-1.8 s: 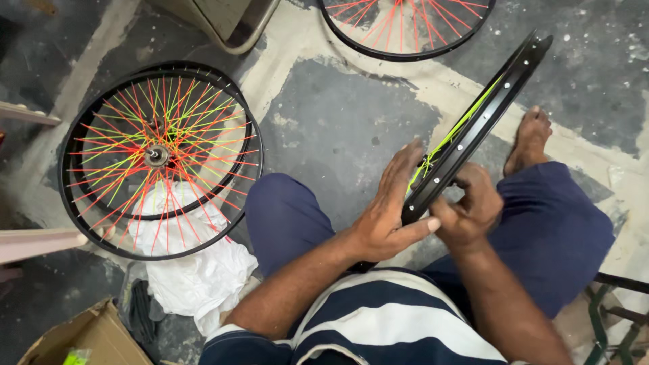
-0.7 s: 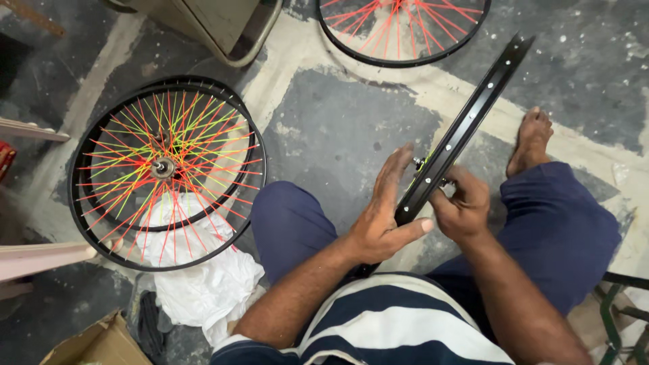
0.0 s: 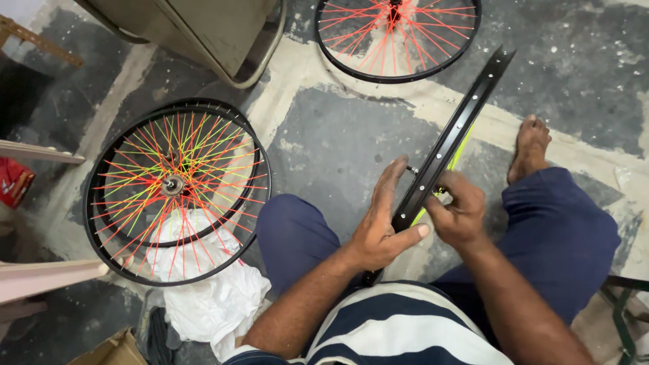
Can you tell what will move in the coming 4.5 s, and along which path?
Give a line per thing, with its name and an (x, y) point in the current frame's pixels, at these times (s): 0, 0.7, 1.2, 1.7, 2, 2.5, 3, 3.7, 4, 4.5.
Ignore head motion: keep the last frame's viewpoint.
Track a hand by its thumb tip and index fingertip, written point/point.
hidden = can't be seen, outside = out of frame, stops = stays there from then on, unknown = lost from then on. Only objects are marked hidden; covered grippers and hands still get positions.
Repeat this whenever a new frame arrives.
left hand: (423, 230)/(398, 164) (421, 227)/(394, 164) (428, 232)/(401, 167) (427, 231)/(402, 166) (427, 230)/(402, 165) (428, 232)/(401, 165) (430, 192)/(426, 122) (411, 233)/(390, 167) (416, 233)/(390, 168) (420, 231)/(392, 163)
right hand: (427, 196)/(431, 181) (426, 195)/(430, 184) (414, 187)/(435, 180) (443, 180)/(428, 171) (431, 209)/(422, 173) (410, 187)/(425, 180) (462, 181)/(466, 170) (423, 197)/(418, 177) (421, 211)/(427, 187) (437, 195)/(424, 179)

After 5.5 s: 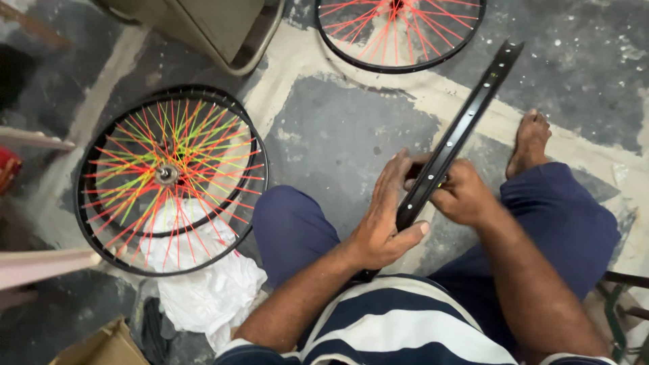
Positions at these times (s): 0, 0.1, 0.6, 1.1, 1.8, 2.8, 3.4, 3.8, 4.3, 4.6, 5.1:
black bicycle wheel with neon yellow spokes: (429, 175) (427, 172) (428, 173) (426, 169) (427, 172) (428, 169) (425, 170) (431, 179) (427, 179) (430, 181) (426, 188)
left hand: (424, 226)/(401, 160) (423, 225)/(400, 159) (420, 223)/(395, 157) (420, 223)/(394, 157) (421, 222)/(394, 155) (420, 221)/(396, 156) (417, 220)/(391, 156) (415, 218)/(406, 161) (420, 228)/(410, 168) (415, 226)/(406, 167) (434, 179)/(429, 114)
right hand: (413, 187)/(409, 168) (409, 168)/(415, 159) (412, 168)/(430, 168) (439, 186)/(418, 164) (406, 174)/(404, 163) (425, 186)/(425, 158) (429, 192)/(417, 158) (423, 182)/(432, 167) (426, 197)/(418, 165) (423, 175)/(436, 177) (441, 179)/(440, 169)

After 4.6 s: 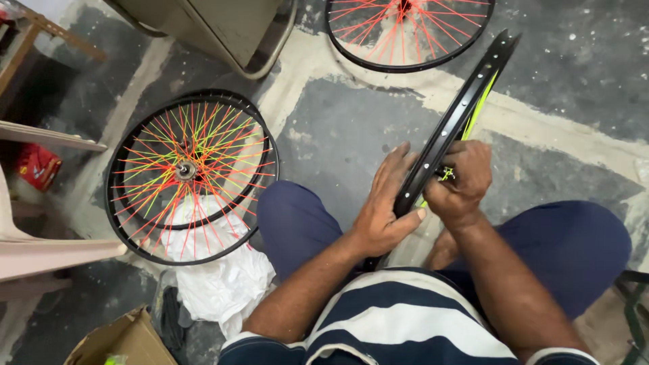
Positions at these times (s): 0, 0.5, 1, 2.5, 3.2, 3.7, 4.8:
left hand: (420, 213)/(410, 155) (439, 166)/(433, 103) (419, 216)/(404, 149) (413, 216)/(390, 143) (415, 217)/(391, 146) (414, 219)/(393, 148) (415, 216)/(393, 141)
right hand: (428, 164)/(441, 165) (447, 169)/(446, 159) (447, 162)/(434, 156) (414, 164)/(424, 159) (436, 179)/(417, 164) (436, 184)/(437, 171) (434, 176)/(414, 159)

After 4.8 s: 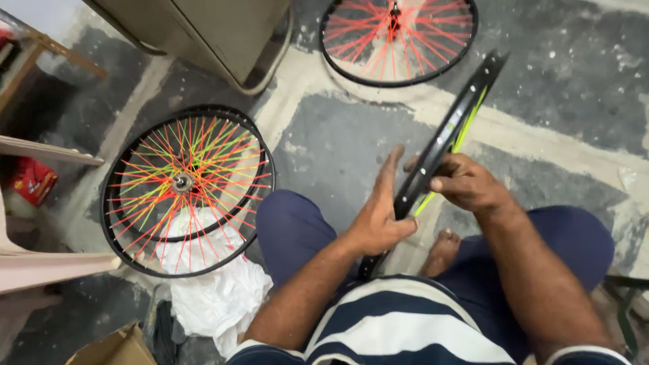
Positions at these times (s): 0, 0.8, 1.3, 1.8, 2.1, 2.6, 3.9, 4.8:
left hand: (413, 223)/(392, 150) (418, 223)/(397, 148) (418, 221)/(395, 148) (418, 222)/(395, 149) (413, 221)/(389, 150) (417, 220)/(391, 149) (417, 221)/(391, 150) (410, 232)/(390, 173)
right hand: (431, 185)/(413, 167) (443, 187)/(422, 166) (413, 176)/(414, 155) (425, 191)/(419, 170) (416, 185)/(427, 166) (433, 174)/(422, 160) (413, 172)/(435, 172) (424, 182)/(429, 172)

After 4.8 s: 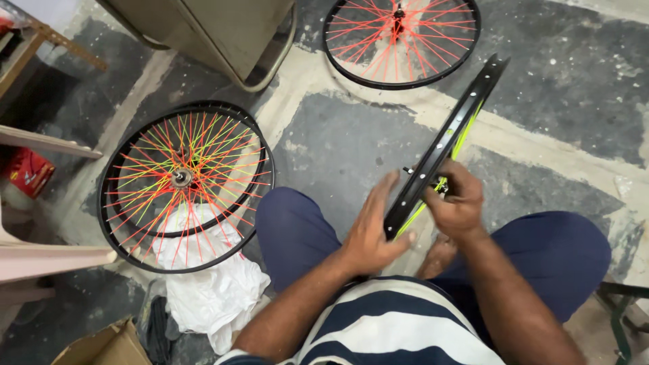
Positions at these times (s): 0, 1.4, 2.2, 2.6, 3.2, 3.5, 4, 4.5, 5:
left hand: (409, 236)/(388, 176) (425, 222)/(396, 157) (435, 218)/(406, 151) (431, 219)/(406, 154) (427, 219)/(398, 153) stops
right hand: (422, 186)/(427, 176) (436, 175)/(432, 165) (414, 165)/(420, 150) (422, 172)/(436, 168) (434, 185)/(426, 154) (431, 188)/(418, 158) (431, 178)/(429, 164) (414, 173)/(437, 175) (421, 183)/(420, 157)

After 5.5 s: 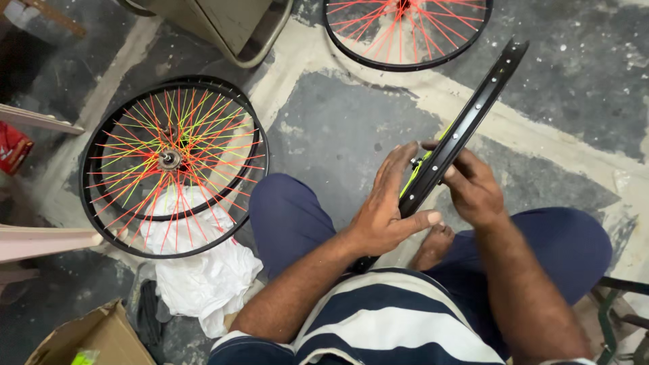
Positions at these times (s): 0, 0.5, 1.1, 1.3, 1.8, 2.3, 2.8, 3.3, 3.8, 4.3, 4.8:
left hand: (435, 219)/(408, 149) (434, 221)/(405, 152) (436, 222)/(408, 150) (436, 224)/(407, 151) (434, 223)/(405, 153) (436, 221)/(408, 151) (471, 177)/(459, 102) (408, 231)/(413, 167) (413, 228)/(409, 160) stops
right hand: (446, 170)/(435, 148) (433, 174)/(441, 165) (441, 188)/(432, 154) (448, 175)/(428, 151) (420, 176)/(444, 173) (434, 185)/(434, 162) (449, 168)/(447, 165) (439, 188)/(441, 173) (428, 172)/(440, 160) (442, 174)/(427, 153) (431, 179)/(435, 168)

